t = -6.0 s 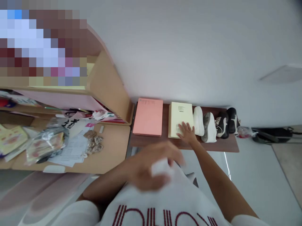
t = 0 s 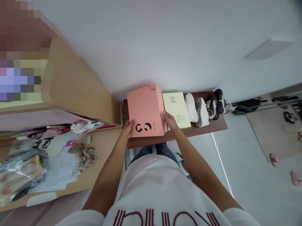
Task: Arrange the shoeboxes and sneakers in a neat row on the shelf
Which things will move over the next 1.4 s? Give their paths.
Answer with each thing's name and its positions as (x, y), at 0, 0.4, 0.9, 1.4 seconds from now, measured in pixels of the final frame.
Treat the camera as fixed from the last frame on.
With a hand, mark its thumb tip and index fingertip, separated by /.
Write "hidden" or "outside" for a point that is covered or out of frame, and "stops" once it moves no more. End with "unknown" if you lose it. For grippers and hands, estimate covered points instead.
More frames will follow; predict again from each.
pink shoebox: (146, 111) (142, 114) (142, 113) (140, 114)
left hand: (136, 119)/(135, 118) (131, 121)/(128, 117) stops
right hand: (162, 113)/(160, 112) (155, 115)/(153, 116) (154, 113)/(153, 113) (152, 113)/(151, 113)

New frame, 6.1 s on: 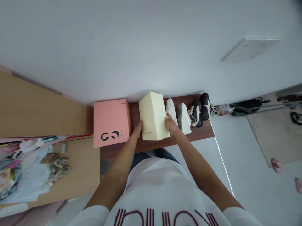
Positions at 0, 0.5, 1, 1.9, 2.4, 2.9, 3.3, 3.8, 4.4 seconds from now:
pale yellow shoebox: (154, 116) (151, 115) (149, 117) (147, 118) (147, 118) (147, 117) stops
right hand: (164, 118)/(166, 113) (162, 117)/(165, 112) (159, 118)/(158, 116) (155, 118)/(154, 117) unknown

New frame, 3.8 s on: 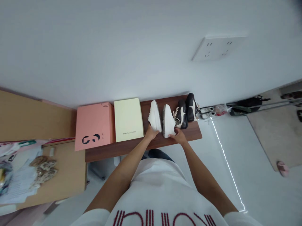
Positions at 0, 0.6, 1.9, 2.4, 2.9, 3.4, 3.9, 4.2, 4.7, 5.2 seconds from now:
white sneaker: (168, 121) (167, 119) (164, 111) stops
black sneaker with white stripe: (181, 115) (181, 115) (181, 115) (181, 115) (181, 115) (181, 115) (181, 114) (181, 112) (181, 109) (179, 108)
left hand: (158, 132)/(152, 125) (159, 131)/(155, 128) (157, 127)/(157, 124) (156, 127)/(157, 124) (157, 126)/(155, 123) (170, 123)/(170, 122) (181, 132)/(178, 127) (184, 127)/(182, 125) (186, 123)/(186, 121) (184, 122)/(185, 120)
right hand: (169, 135)/(173, 129) (167, 135)/(170, 135) (163, 126)/(164, 124) (162, 127)/(163, 125) (161, 125)/(162, 124) (175, 118)/(174, 119) (188, 120)/(193, 119) (190, 119)/(193, 118) (192, 121)/(192, 119) (190, 119)/(189, 118)

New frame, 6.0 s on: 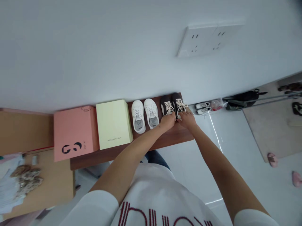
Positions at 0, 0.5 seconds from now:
left hand: (174, 120)/(174, 117) (137, 139)/(141, 134)
right hand: (178, 120)/(179, 116) (168, 127)/(168, 122)

